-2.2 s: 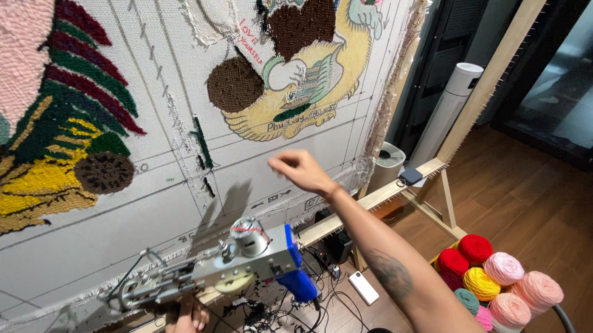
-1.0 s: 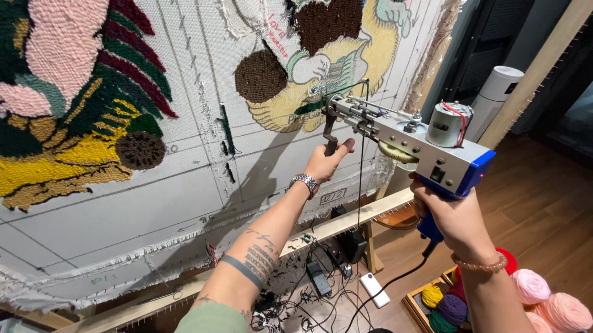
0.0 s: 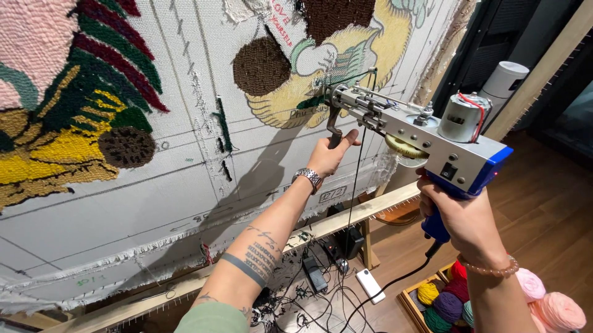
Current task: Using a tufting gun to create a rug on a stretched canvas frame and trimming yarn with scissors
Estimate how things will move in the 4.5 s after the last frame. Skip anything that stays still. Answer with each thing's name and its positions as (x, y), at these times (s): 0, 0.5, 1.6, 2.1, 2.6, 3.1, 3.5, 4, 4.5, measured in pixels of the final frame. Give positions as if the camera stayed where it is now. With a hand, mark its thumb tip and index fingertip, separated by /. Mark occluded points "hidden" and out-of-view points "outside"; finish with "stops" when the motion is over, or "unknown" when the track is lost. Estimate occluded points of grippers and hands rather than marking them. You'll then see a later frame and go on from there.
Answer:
silver and blue tufting gun: (423, 139) (398, 127) (431, 132) (452, 139) (448, 138) (439, 130) (425, 119) (405, 115) (415, 111)
dark green yarn strand: (359, 165) (346, 151) (371, 153) (381, 161) (380, 160) (375, 155) (368, 146) (357, 141) (370, 146)
left hand: (355, 130)/(360, 145) (345, 122)/(345, 133) (373, 139)/(373, 140) (387, 149)/(386, 148) (387, 150)/(386, 152) (384, 147)/(385, 145) (378, 132)/(377, 133) (369, 119)/(364, 120) (373, 121)/(375, 114)
right hand: (421, 183)/(420, 175) (393, 173)/(396, 174) (430, 178)/(430, 184) (450, 185)/(452, 192) (446, 186)/(451, 190) (436, 176)/(438, 176) (422, 168)/(428, 171) (395, 157)/(399, 161) (407, 156)/(413, 152)

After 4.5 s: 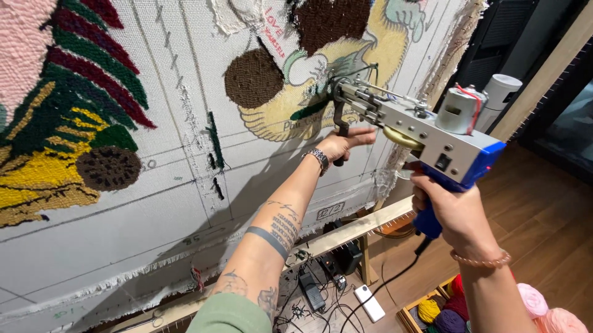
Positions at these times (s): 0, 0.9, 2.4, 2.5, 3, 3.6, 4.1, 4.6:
silver and blue tufting gun: (419, 130) (476, 161) (401, 134) (401, 131) (423, 131) (468, 154) (468, 161) (448, 151)
dark green yarn strand: (370, 164) (400, 176) (355, 159) (355, 157) (371, 166) (393, 177) (386, 188) hidden
left hand: (373, 139)/(374, 130) (406, 161)/(408, 163) (366, 134)/(362, 137) (367, 134)/(362, 136) (374, 143)/(378, 132) (403, 163)/(403, 163) (395, 180)/(388, 177) (387, 169)/(388, 170)
right hand: (413, 178)/(419, 174) (475, 215)/(478, 216) (395, 180)/(401, 186) (394, 179)/(400, 184) (415, 182)/(420, 180) (470, 207)/(477, 208) (472, 212)/(473, 215) (455, 204)/(462, 206)

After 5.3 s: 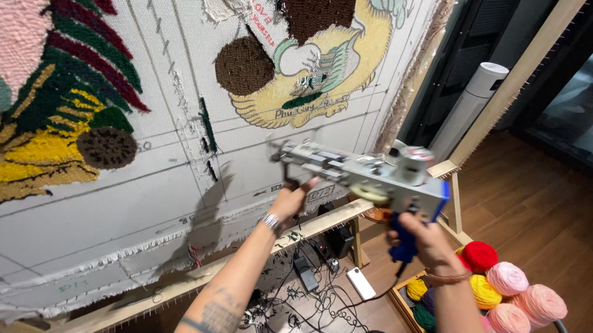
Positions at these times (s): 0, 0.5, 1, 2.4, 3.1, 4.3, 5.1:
silver and blue tufting gun: (375, 179) (269, 245) (232, 268) (232, 315) (240, 324) (281, 299) outside
dark green yarn strand: hidden hidden hidden hidden hidden (381, 306) (339, 304)
left hand: (317, 178)/(309, 193) (222, 268)/(223, 279) (185, 297)/(189, 301) outside outside (254, 310)/(245, 319) outside
right hand: (402, 218)/(390, 214) (318, 264)/(318, 251) (360, 274)/(341, 255) (332, 310)/(318, 295) (385, 309)/(372, 298) (393, 315)/(388, 320) (320, 310)/(318, 309)

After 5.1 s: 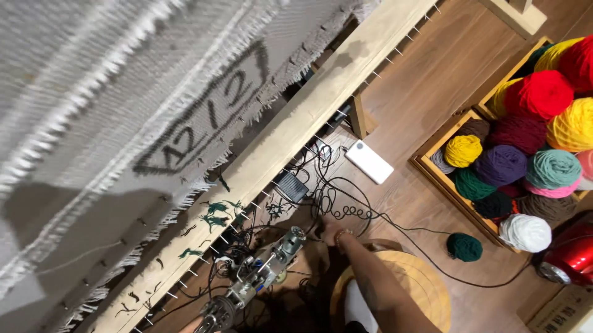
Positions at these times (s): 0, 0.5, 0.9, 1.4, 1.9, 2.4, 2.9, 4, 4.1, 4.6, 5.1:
silver and blue tufting gun: (259, 276) (257, 319) outside outside outside outside outside outside stops
right hand: (322, 237)/(319, 231) (356, 227)/(357, 222) unknown

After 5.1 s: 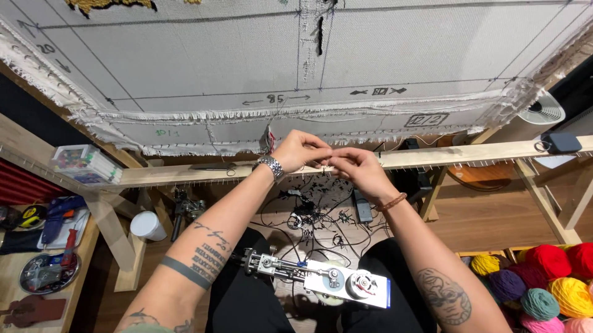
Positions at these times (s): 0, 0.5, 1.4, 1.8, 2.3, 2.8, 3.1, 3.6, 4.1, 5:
dark green yarn strand: (331, 155) (340, 159) (275, 263) (270, 266) (263, 267) (261, 262) (242, 259) (232, 242) (226, 251) (224, 263)
wire threader with red and white tassel: (271, 137) (286, 98) (274, 233) (268, 237) (268, 240) (263, 237) (240, 234) (226, 254) (228, 250) (238, 250)
left hand: (330, 154)/(329, 150) (289, 100)/(286, 97) (258, 255)/(262, 251) (252, 269)/(258, 258) (256, 273)/(262, 260) (251, 262)/(254, 258) (225, 261)/(230, 257) (199, 279)/(214, 266) (212, 276)/(217, 250) (219, 272)/(223, 252)
right hand: (331, 161)/(328, 155) (340, 159)/(338, 162) (280, 271)/(277, 265) (278, 271)/(276, 268) (268, 275)/(265, 267) (267, 284)/(267, 255) (250, 276)/(249, 256) (229, 259)/(234, 237) (229, 257)/(228, 251) (221, 271)/(228, 266)

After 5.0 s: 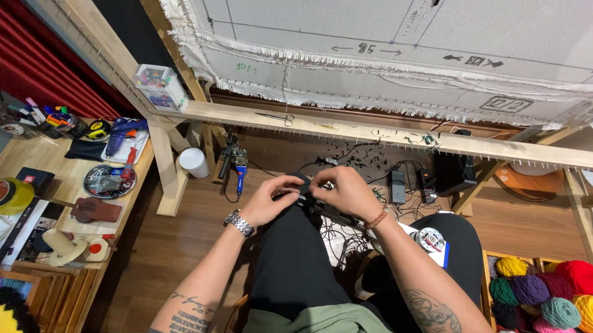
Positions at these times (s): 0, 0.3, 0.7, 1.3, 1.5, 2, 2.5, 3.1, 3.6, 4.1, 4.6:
dark green yarn strand: (309, 185) (318, 181) (316, 187) (318, 187) (316, 185) (300, 193) (295, 199) (290, 199) (274, 200) (282, 180) (282, 180)
wire threader with red and white tassel: (295, 191) (309, 186) (308, 187) (309, 188) (308, 185) (288, 192) (283, 200) (262, 208) (239, 213) (244, 183) (313, 137)
left hand: (298, 195)/(303, 179) (310, 190)/(314, 184) (310, 193)/(313, 179) (315, 192)/(316, 185) (310, 186)/(312, 184) (286, 193)/(290, 191) (282, 203)/(289, 197) (259, 205)/(263, 203) (236, 207)/(240, 206) (245, 183)/(247, 180) (306, 141)/(302, 124)
right hand: (308, 190)/(311, 189) (324, 184)/(319, 177) (318, 187)/(314, 183) (320, 185)/(315, 182) (318, 183)/(314, 178) (308, 188)/(305, 182) (306, 196)/(302, 194) (307, 196)/(301, 190) (304, 197)/(299, 190) (297, 174)/(297, 157) (367, 72)/(366, 75)

